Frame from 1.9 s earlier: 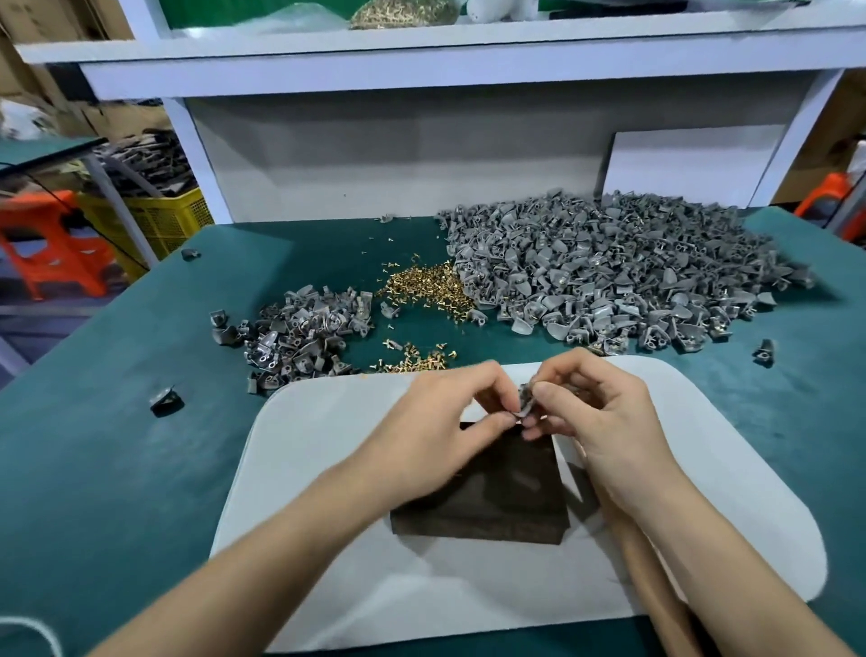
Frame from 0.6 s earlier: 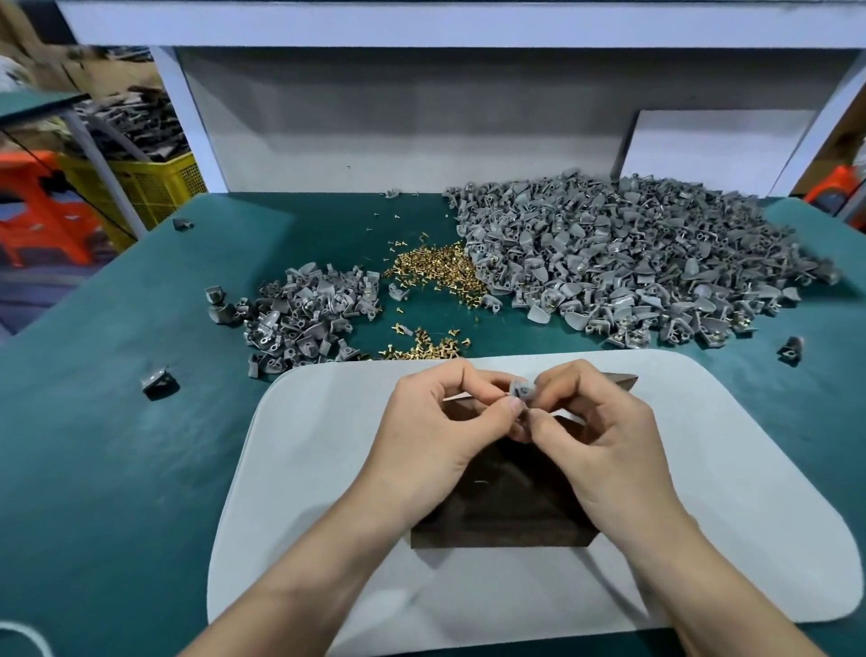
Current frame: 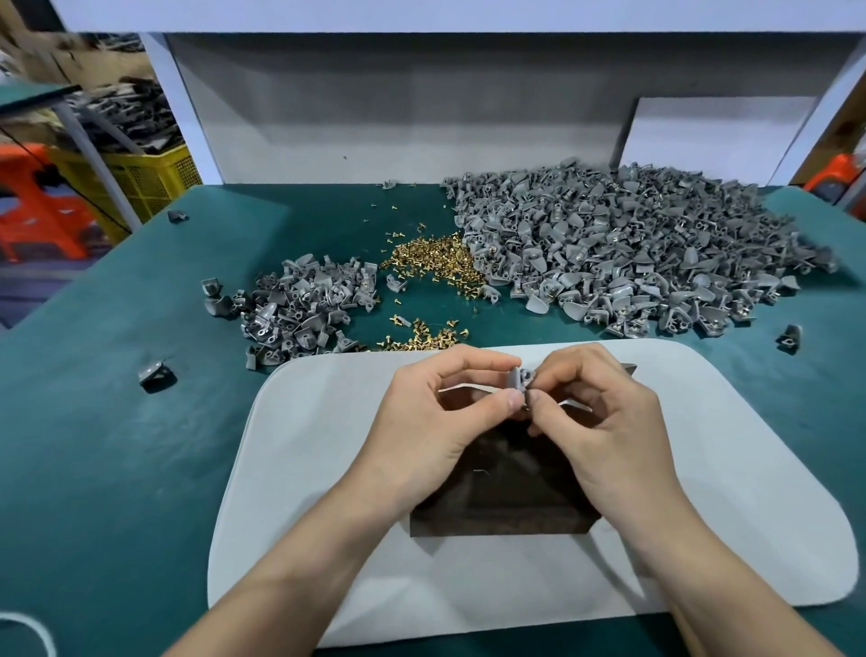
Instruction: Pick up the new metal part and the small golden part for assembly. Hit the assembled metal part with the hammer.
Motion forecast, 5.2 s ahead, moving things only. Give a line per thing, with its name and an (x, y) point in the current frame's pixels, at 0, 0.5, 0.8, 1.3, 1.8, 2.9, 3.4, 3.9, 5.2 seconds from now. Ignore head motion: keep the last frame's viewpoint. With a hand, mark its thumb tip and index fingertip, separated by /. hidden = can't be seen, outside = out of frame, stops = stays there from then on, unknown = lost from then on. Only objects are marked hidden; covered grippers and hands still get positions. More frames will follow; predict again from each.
hammer with wooden handle: (681, 623) (681, 623) (681, 623) (681, 623) (681, 623) (650, 520) (739, 558) (706, 628) (709, 532)
small grey metal part: (521, 382) (520, 382) (520, 384) (522, 395) (522, 393) (509, 416) (501, 429) stops
small golden rivet: hidden (525, 395) (525, 396) (526, 410) hidden (516, 418) (501, 426) (504, 426) (499, 418)
left hand: (520, 398)/(523, 368) (513, 397)/(520, 368) (515, 401)/(520, 372) (518, 414)/(517, 390) (519, 412)/(520, 393) (503, 420)/(500, 410) (489, 425)/(484, 427) stops
right hand: (523, 395)/(531, 397) (524, 392)/(532, 397) (522, 395)/(534, 398) (523, 404)/(532, 408) (520, 407)/(531, 411) (570, 413)/(623, 429) (603, 374)/(611, 399) (552, 341)/(589, 385) (624, 277)/(619, 326)

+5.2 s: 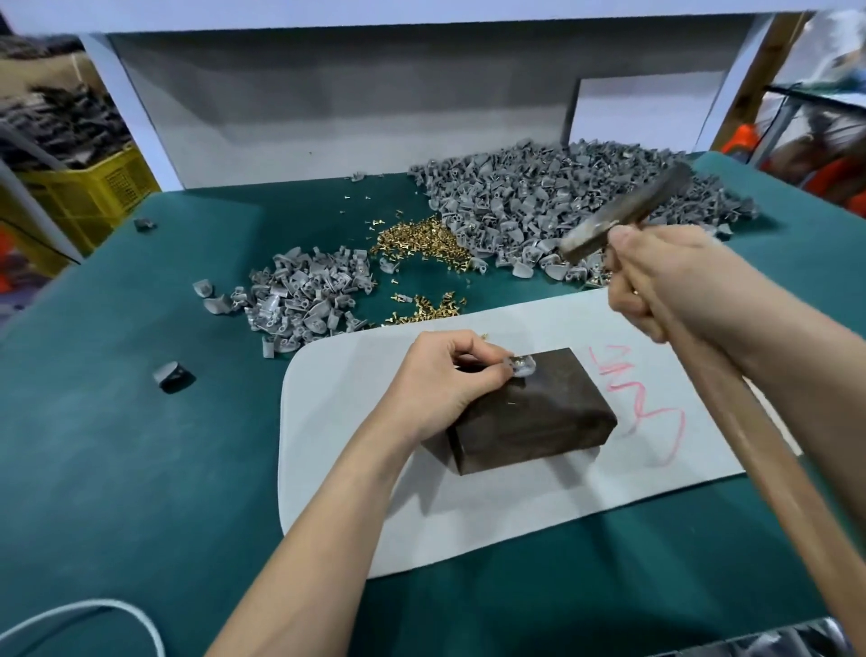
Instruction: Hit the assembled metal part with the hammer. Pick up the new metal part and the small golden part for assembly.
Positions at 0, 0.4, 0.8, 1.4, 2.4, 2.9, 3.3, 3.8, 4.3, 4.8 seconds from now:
hammer with wooden handle: (717, 386) (719, 401) (703, 399) (696, 433) (751, 507) (741, 504) (668, 429) (629, 437) (630, 425) (631, 423)
small grey metal part: (521, 366) (521, 364) (526, 365) (546, 383) (536, 385) (533, 384) (529, 389) (571, 194) hidden hidden
left hand: (509, 370)/(506, 373) (507, 364)/(507, 369) (511, 364)/(514, 373) (533, 384)/(536, 381) (524, 392)/(523, 387) (522, 394)/(517, 389) (508, 392)/(513, 395) (572, 196)/(552, 196) (344, 281)/(346, 281) (354, 261)/(351, 250)
right hand: (613, 222)/(614, 263) (644, 290)/(648, 301) (626, 289)/(629, 303) (592, 314)/(594, 337) (564, 347)/(596, 378) (559, 351)/(589, 375) (581, 309)/(582, 331) (571, 329)/(576, 359) (599, 309)/(611, 332) (601, 310)/(618, 336)

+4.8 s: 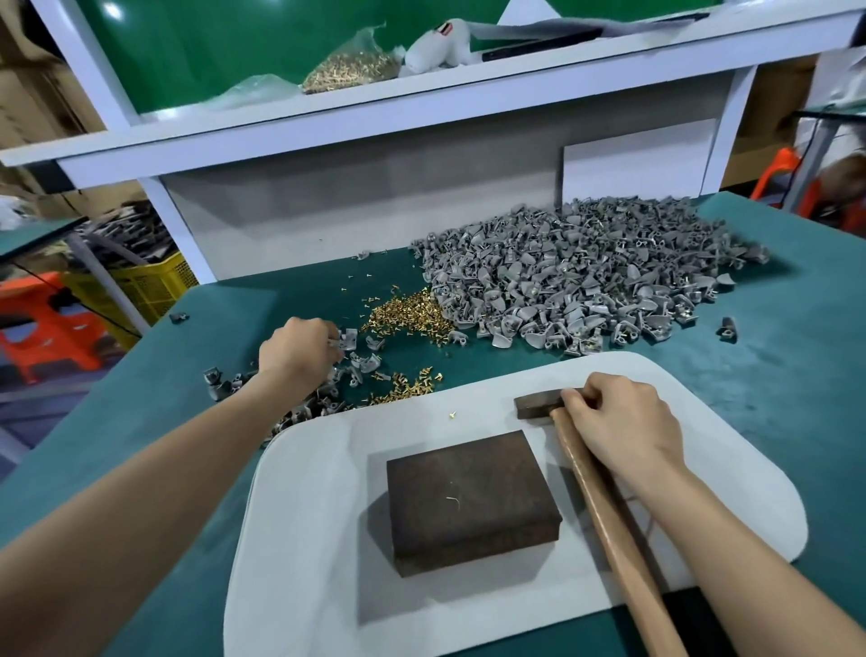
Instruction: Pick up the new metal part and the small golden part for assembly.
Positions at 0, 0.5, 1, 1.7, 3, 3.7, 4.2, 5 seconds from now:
hammer with wooden handle: (602, 512) (604, 514) (585, 602) stops
small grey metal part: (338, 344) (414, 371) (431, 354) (438, 409) (466, 429) (461, 425) (462, 428) (462, 438)
small golden rivet: hidden hidden hidden (474, 427) (476, 431) (466, 433) (468, 435) (473, 446)
left hand: (334, 345)/(334, 333) (419, 374)/(417, 369) (450, 354)/(447, 369) (449, 412)/(462, 375) (466, 439)/(481, 422) (459, 445)/(464, 411) (460, 450)/(462, 421) (465, 467)/(459, 439)
right hand: (571, 382)/(590, 410) (569, 384)/(583, 407) (531, 376)/(543, 377) (477, 429)/(476, 429) (473, 436)/(476, 434) (466, 440)/(469, 437) (469, 439)/(473, 439) (470, 447)/(472, 451)

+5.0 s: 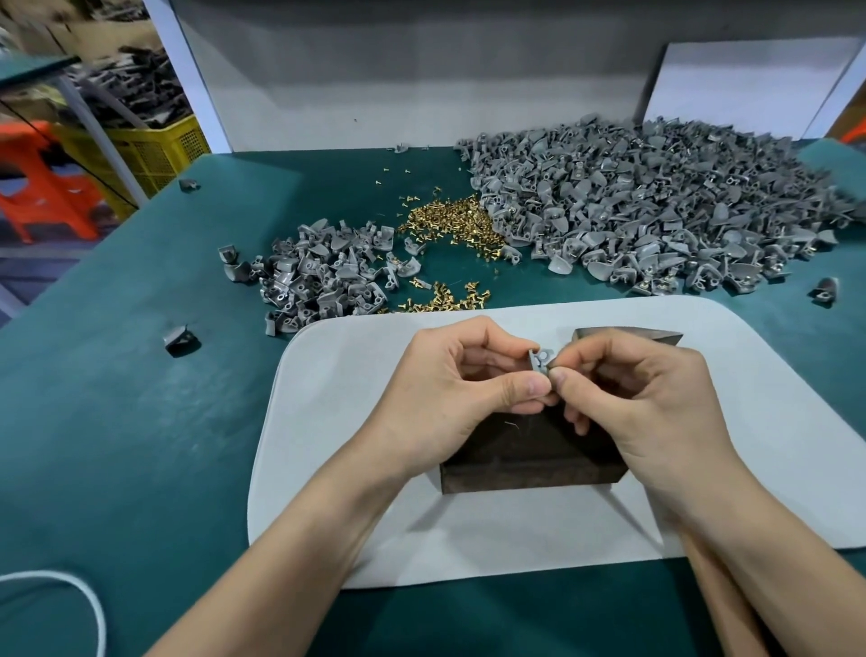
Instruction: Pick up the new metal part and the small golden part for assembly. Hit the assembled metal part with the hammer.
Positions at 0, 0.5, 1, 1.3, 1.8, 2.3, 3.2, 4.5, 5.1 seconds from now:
hammer with wooden handle: (704, 562) (704, 562) (704, 562) (704, 562) (704, 562) (704, 562) (803, 517) outside (787, 648)
small grey metal part: (541, 360) (544, 356) (548, 360) (546, 363) (546, 367) (545, 364) (534, 391) stops
small golden rivet: (549, 371) (556, 363) (556, 367) (555, 370) (557, 371) (553, 369) (538, 384) hidden (536, 389)
left hand: (548, 393)/(539, 361) (548, 383)/(537, 352) (554, 393)/(541, 357) (552, 394)/(535, 361) (554, 400)/(542, 368) (549, 396)/(540, 365) (521, 387)/(524, 385) (512, 390)/(513, 388) (513, 389)/(513, 388)
right hand: (542, 373)/(550, 376) (567, 355)/(559, 370) (550, 368)/(566, 380) (550, 368)/(565, 382) (542, 379)/(564, 388) (541, 375)/(560, 385) (647, 386)/(658, 403) (566, 368)/(592, 359) (582, 352)/(616, 390)

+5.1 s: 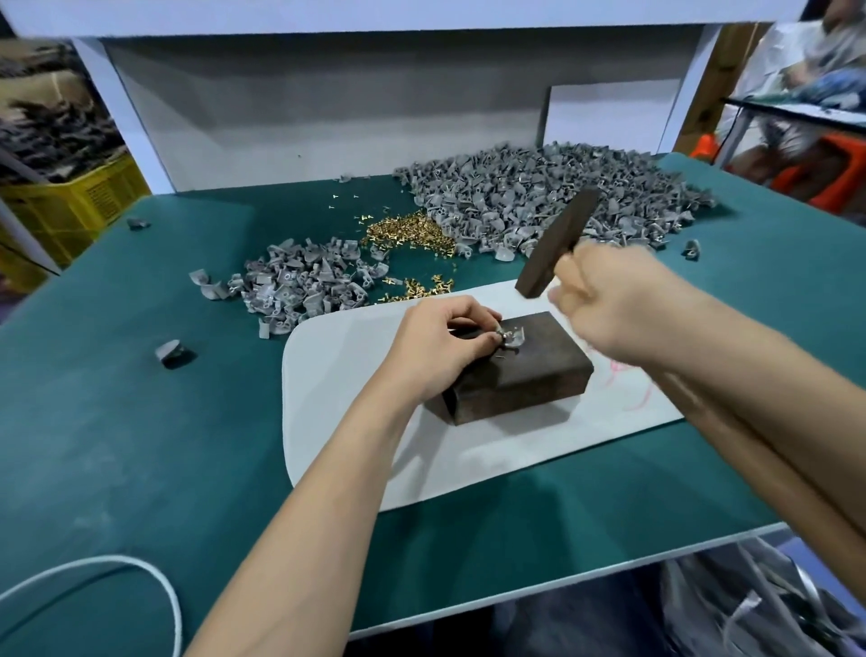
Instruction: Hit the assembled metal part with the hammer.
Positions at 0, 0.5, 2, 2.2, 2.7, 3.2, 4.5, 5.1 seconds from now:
hammer with wooden handle: (704, 413) (676, 409) (664, 445) (664, 445) (664, 445) (664, 445) (710, 432) (711, 449)
right hand: (543, 290)/(573, 303) (564, 306)/(613, 325) (515, 311)/(506, 307) (506, 311)/(498, 318) (492, 307)/(484, 318) (506, 318)/(510, 329) (540, 288)/(578, 338) (535, 292)/(572, 328)

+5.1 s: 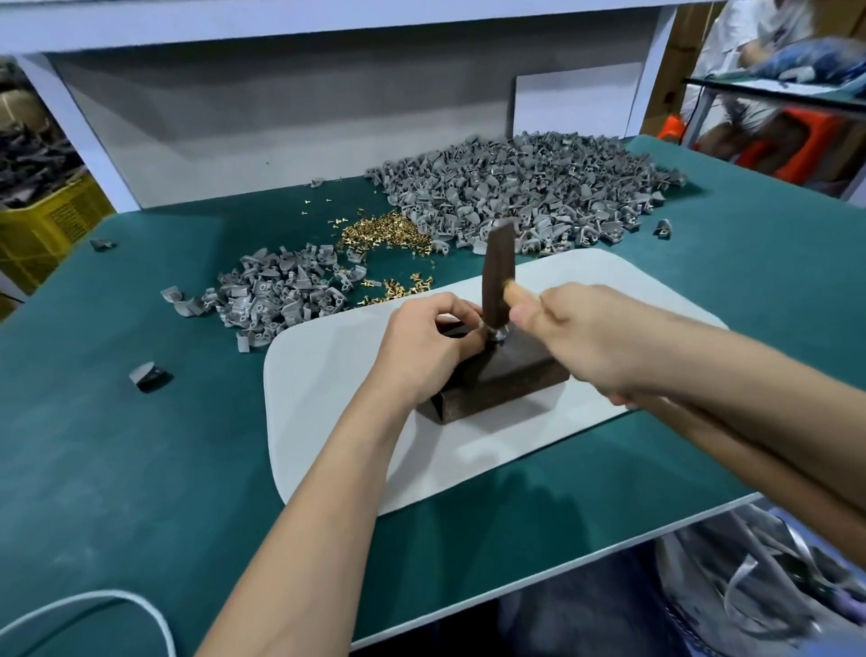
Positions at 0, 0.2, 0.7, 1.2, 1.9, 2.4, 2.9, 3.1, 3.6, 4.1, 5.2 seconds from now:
hammer with wooden handle: (690, 427) (687, 427) (667, 379) (630, 395) (630, 395) (630, 395) (630, 397) (663, 383) (705, 407) (695, 461) (624, 391)
right hand: (511, 284)/(549, 317) (516, 289)/(552, 321) (566, 283)/(590, 310) (491, 312)/(477, 315) (504, 325)/(503, 320) (500, 322)/(501, 320) (570, 335)/(604, 341) (574, 321)/(595, 335) (543, 286)/(566, 311) (541, 312)/(581, 334) (558, 280)/(588, 300)

